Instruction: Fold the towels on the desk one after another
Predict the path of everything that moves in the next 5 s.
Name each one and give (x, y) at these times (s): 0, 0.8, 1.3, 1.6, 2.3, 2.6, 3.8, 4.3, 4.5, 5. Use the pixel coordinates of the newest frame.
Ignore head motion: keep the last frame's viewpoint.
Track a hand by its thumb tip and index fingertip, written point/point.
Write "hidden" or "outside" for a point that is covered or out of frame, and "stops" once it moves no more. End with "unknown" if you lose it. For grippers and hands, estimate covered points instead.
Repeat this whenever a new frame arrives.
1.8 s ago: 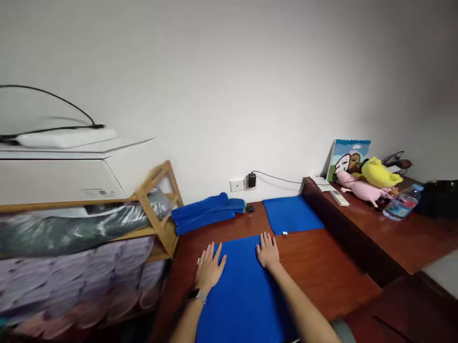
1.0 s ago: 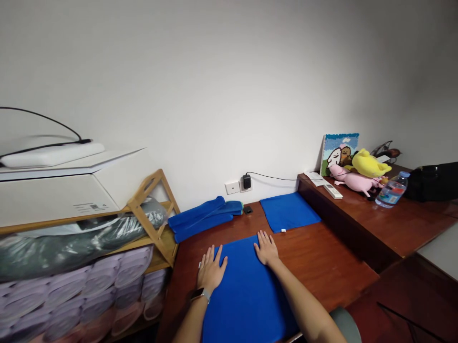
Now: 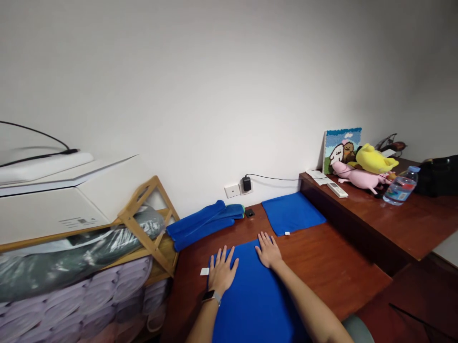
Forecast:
left hand: (236, 259)/(233, 246) (227, 261)/(225, 249) (243, 278)/(243, 261) (220, 297)/(215, 279) (227, 329)/(219, 304) (250, 313)/(249, 291) (223, 274)/(219, 260) (236, 262)/(237, 250) (229, 263)/(226, 251) (223, 265)/(219, 252)
right hand: (256, 245)/(259, 234) (253, 250)/(255, 237) (248, 268)/(247, 253) (269, 269)/(269, 254) (280, 293)/(281, 272) (257, 306)/(256, 282) (252, 255)/(253, 242) (239, 257)/(238, 245) (249, 253)/(250, 241) (262, 247)/(264, 236)

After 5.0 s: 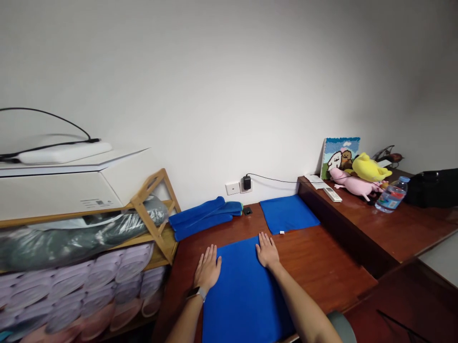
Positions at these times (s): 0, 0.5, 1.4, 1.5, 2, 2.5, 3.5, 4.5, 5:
left hand: (219, 257)/(216, 246) (238, 260)/(237, 248) (234, 255)/(232, 243) (226, 256)/(224, 245) (246, 251)/(245, 240) (219, 255)/(214, 244) (232, 256)/(232, 246) (219, 259)/(217, 247) (227, 293)/(222, 275)
right hand: (257, 244)/(260, 234) (244, 253)/(244, 242) (239, 252)/(239, 241) (247, 248)/(248, 237) unknown

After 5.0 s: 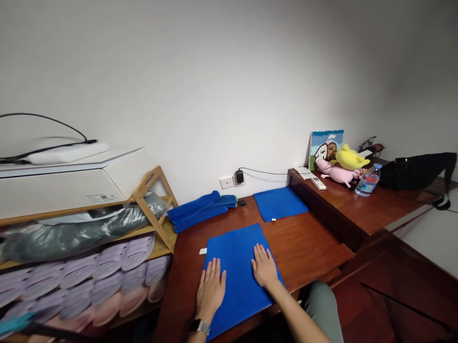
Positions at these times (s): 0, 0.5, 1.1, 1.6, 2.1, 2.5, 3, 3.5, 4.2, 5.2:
blue towel: (239, 272) (239, 272) (241, 280) (244, 276) (253, 266) (278, 218) (280, 204) stops
blue towel: (195, 205) (195, 205) (195, 205) (195, 205) (195, 205) (195, 205) (195, 205) (195, 205) (193, 206) (245, 237)
left hand: (224, 273)/(219, 259) (235, 280)/(233, 264) (222, 314)/(224, 302) (228, 239)/(225, 238) (236, 231)/(232, 234) (252, 204)/(253, 203) (234, 230)/(234, 225) (196, 261)/(195, 254) (195, 264)/(195, 255) unknown
right hand: (252, 259)/(253, 247) (243, 279)/(244, 262) (275, 253)/(271, 244) (288, 267)/(290, 275) unknown

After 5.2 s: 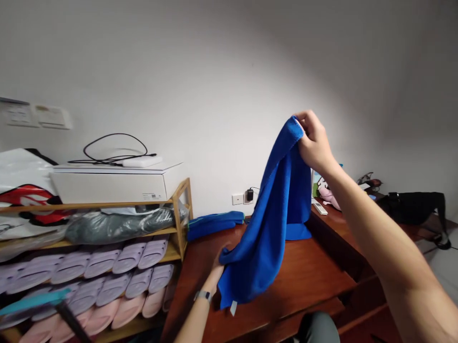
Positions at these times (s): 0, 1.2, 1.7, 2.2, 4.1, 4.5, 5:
blue towel: (272, 219) (251, 302) (252, 319) (249, 290) (248, 286) stops
right hand: (291, 121)/(287, 124) (338, 263)/(338, 262) (373, 260)/(373, 266) (309, 243)/(308, 249) (295, 249)/(298, 242) (298, 248)/(302, 242) (241, 259)/(242, 249)

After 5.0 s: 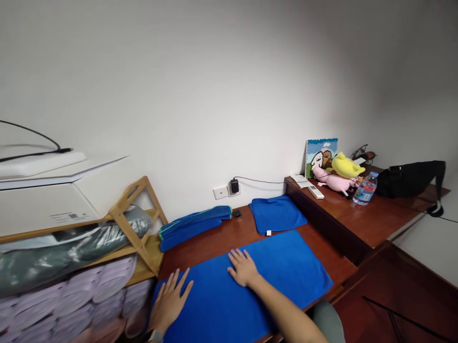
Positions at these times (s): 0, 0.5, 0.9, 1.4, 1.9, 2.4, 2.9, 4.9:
right hand: (229, 265)/(230, 252) (291, 239)/(294, 231) (242, 290)/(241, 271) (307, 263)/(308, 252) (289, 280)/(287, 264) (252, 284)/(251, 266) (298, 267)/(299, 254) (295, 238)/(296, 230)

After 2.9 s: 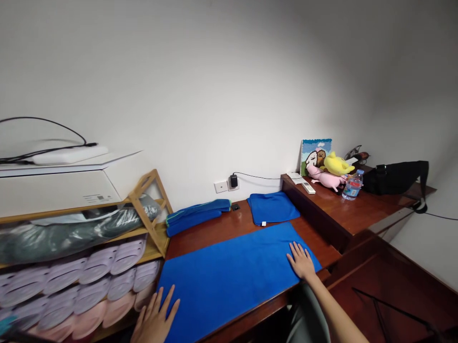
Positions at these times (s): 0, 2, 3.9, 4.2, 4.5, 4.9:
blue towel: (238, 272) (238, 272) (220, 284) (201, 305) (202, 305) (198, 300)
left hand: (166, 315)/(177, 298) (176, 283)/(177, 270) (225, 293)/(223, 300) unknown
right hand: (288, 254)/(290, 244) (287, 230)/(289, 224) (228, 220)/(225, 220) (167, 262)/(163, 266) (168, 271)/(161, 276) (177, 249)/(176, 250)

